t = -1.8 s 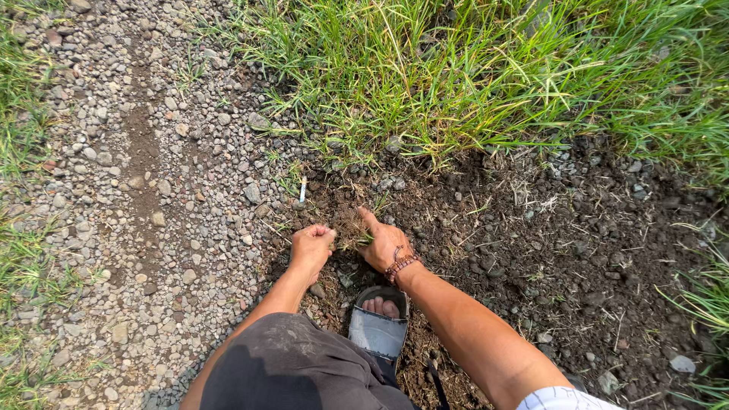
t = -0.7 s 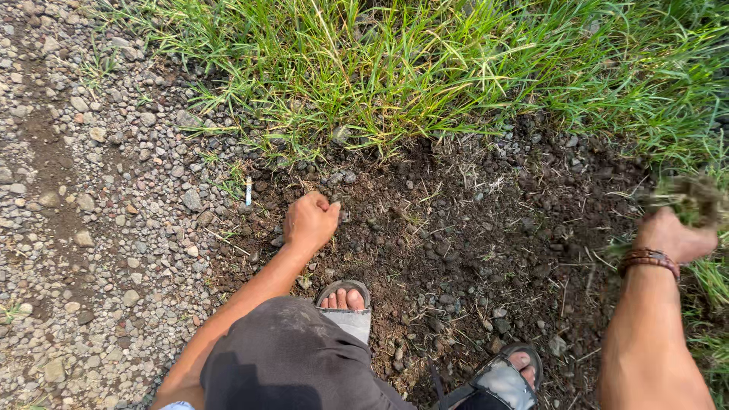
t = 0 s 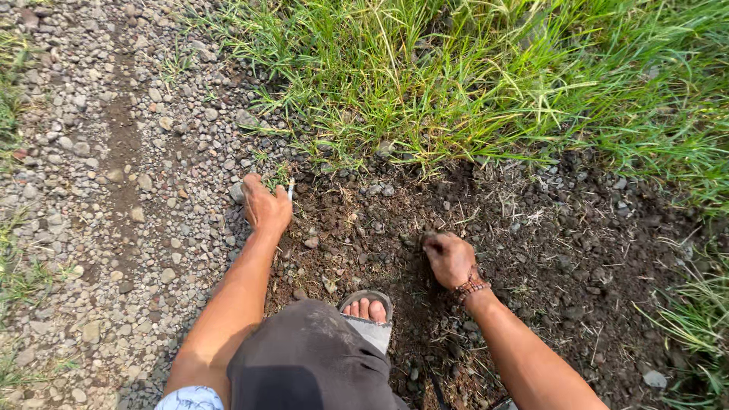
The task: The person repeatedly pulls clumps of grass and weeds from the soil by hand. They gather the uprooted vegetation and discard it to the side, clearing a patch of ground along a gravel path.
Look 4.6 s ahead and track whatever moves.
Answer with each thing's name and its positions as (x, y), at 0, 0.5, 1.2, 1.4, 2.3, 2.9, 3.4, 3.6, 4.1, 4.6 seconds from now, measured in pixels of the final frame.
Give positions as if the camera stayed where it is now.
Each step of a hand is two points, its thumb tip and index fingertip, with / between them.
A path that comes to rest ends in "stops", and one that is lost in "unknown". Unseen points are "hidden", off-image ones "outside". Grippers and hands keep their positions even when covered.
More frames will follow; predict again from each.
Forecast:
small tuft of green weeds: (275, 179) (274, 162) (269, 171) (276, 184) (252, 145) (268, 141) (285, 109) (287, 121) (422, 228) outside
left hand: (278, 186)/(256, 177) (283, 173)/(282, 174) (275, 178)/(277, 183) (287, 191)/(285, 197) (263, 149)/(260, 148) (280, 145)/(268, 140) (291, 120)/(289, 122) (294, 131)/(300, 146) (426, 230)/(420, 235) (423, 217)/(414, 201)
right hand: (428, 248)/(429, 241) (420, 247)/(421, 243) (422, 243)/(423, 239) (421, 242)/(422, 239) (424, 244)/(426, 239) (422, 244)/(424, 240) (423, 248)/(425, 245) (423, 248)/(425, 247) (401, 255)/(413, 222) outside

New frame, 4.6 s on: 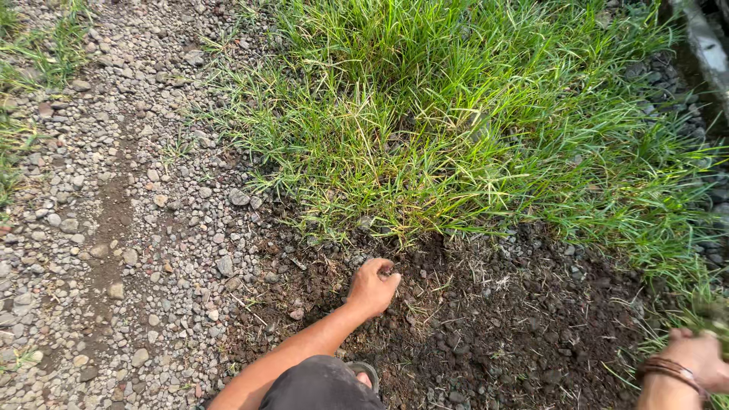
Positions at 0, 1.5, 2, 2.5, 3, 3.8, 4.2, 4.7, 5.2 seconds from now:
bunch of long grass with seed heads: hidden hidden hidden (318, 231) (310, 224) (342, 223) (307, 246) (326, 199) (321, 214)
left hand: (399, 278)/(390, 263) (327, 245)/(321, 242) (325, 247)/(310, 239) (321, 233)/(321, 238) (315, 232)/(306, 227) (346, 234)/(341, 238) (322, 248)/(320, 253) (337, 210)/(322, 198) (326, 218)/(327, 240)
right hand: (677, 311)/(678, 308) (380, 309)/(381, 305) (398, 306)/(399, 302) (398, 311)/(399, 307) (398, 312)/(399, 307) (400, 312)/(402, 308) stops

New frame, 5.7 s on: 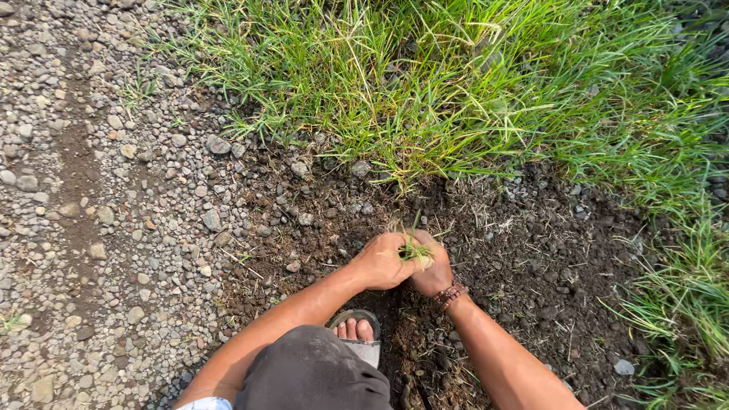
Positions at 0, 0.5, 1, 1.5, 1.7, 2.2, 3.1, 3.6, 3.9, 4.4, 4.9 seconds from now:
bunch of long grass with seed heads: (412, 246) (407, 208) (437, 201) (453, 218) (441, 200) (423, 230) (379, 182) (442, 170) (490, 211) (439, 141) (420, 208)
left hand: (427, 261)/(420, 251) (294, 196)/(290, 182) (334, 190)/(333, 189) (351, 203)/(351, 201) (363, 212)/(363, 210) (370, 218)/(371, 214) (377, 229)/(367, 194) (372, 234)/(371, 203) stops
right hand: (403, 247)/(401, 232) (397, 237)/(423, 197) (415, 212)/(433, 197) (416, 208)/(417, 205) (435, 209)/(434, 207) (419, 229)/(423, 219) (399, 196)/(398, 169) (426, 184)/(421, 201) (472, 214)/(480, 212) (422, 171)/(436, 157) (405, 217)/(410, 225)

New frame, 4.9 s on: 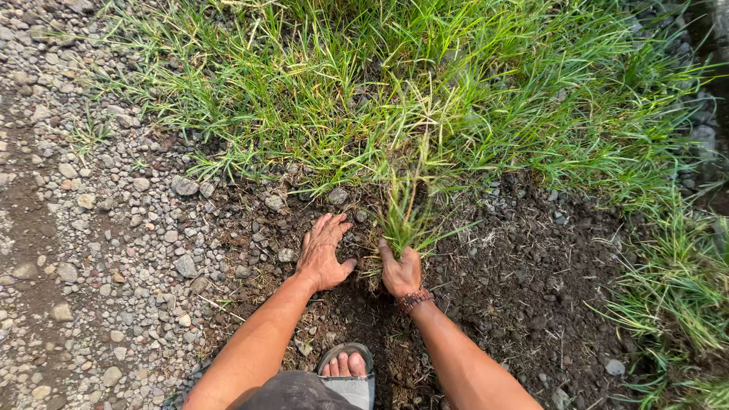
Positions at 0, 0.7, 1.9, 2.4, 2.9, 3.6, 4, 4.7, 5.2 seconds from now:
bunch of long grass with seed heads: (401, 222) (427, 212) hidden hidden hidden hidden hidden hidden hidden
bunch of green grass blades: hidden hidden hidden (512, 159) (497, 189) (482, 183) (483, 202) (462, 182) (511, 169)
left hand: (353, 263)/(348, 223) (354, 254)/(347, 227) (394, 232)/(388, 208) (451, 243)/(436, 236) (447, 242)/(434, 234) (449, 245)/(436, 240) (453, 244)/(439, 240) (449, 247)/(436, 239) (445, 245)/(435, 244)
right hand: (387, 234)/(393, 240) (423, 228)/(424, 221) (666, 253)/(706, 240) (506, 172)/(518, 158) (501, 201)/(501, 197) (489, 193)/(488, 188) (488, 215)/(491, 202) (462, 192)/(464, 183) (490, 184)/(494, 181)

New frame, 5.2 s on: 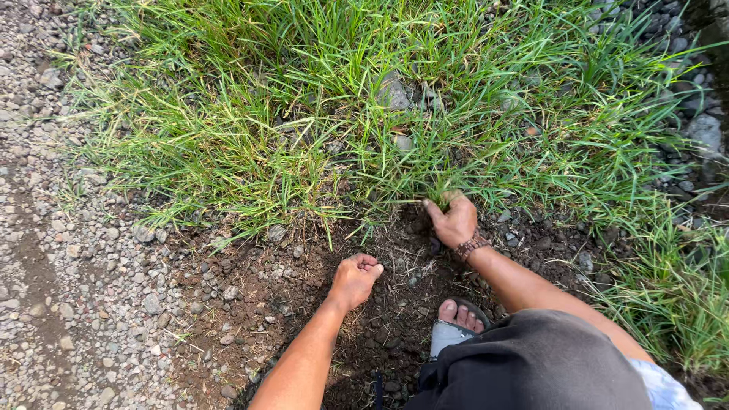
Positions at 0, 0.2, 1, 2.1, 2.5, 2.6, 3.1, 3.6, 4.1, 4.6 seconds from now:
bunch of green grass blades: (440, 191) (408, 188) (377, 187) (391, 200) (372, 217) (389, 211) (365, 219) (368, 206) (344, 221) (422, 180)
left hand: (379, 270)/(374, 268) (378, 271)/(373, 267) (371, 268)/(370, 266) (365, 262)/(363, 267) (362, 266)/(360, 270) (362, 265)/(360, 269) (362, 265)/(359, 270) (363, 266)/(360, 269) (349, 257)/(344, 251) (341, 259)/(337, 256)
right hand: (419, 208)/(426, 204) (406, 199)/(409, 189) (387, 208)/(388, 182) (389, 229)/(401, 204) (390, 225)/(391, 219) (395, 223)/(394, 216) (391, 218)/(385, 211) (370, 229)/(379, 199) (362, 227)/(366, 221) (408, 193)/(416, 209)

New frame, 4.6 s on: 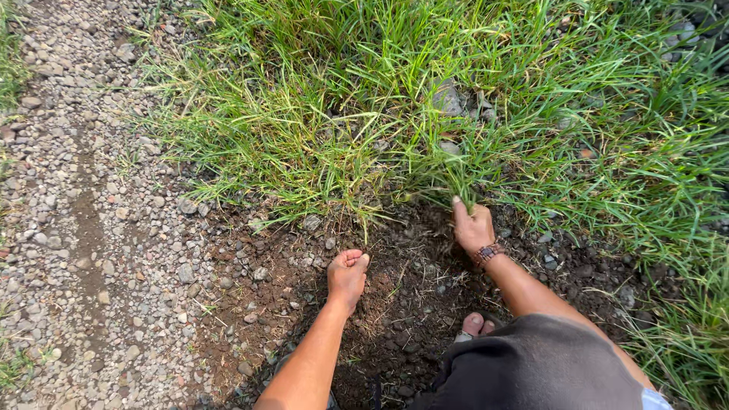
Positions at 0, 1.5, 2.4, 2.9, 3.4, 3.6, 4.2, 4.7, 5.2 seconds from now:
bunch of green grass blades: (458, 188) (382, 188) (463, 196) (406, 211) (366, 181) (372, 184) (361, 200) (335, 199) (324, 212)
left hand: (366, 255)/(362, 253) (376, 267)/(372, 265) (385, 256)/(382, 254) (379, 259)/(377, 259) (368, 264)/(365, 263) (368, 262)/(364, 260) (365, 260)/(363, 260) (364, 259)/(362, 260) (361, 254)/(358, 254)
right hand: (442, 199)/(447, 215) (391, 200)/(397, 194) (448, 211)/(449, 210) (406, 229)/(403, 213) (380, 185)/(375, 168) (389, 195)/(396, 189) (382, 203)/(379, 201) (350, 224)/(353, 177) (359, 207)/(344, 201)

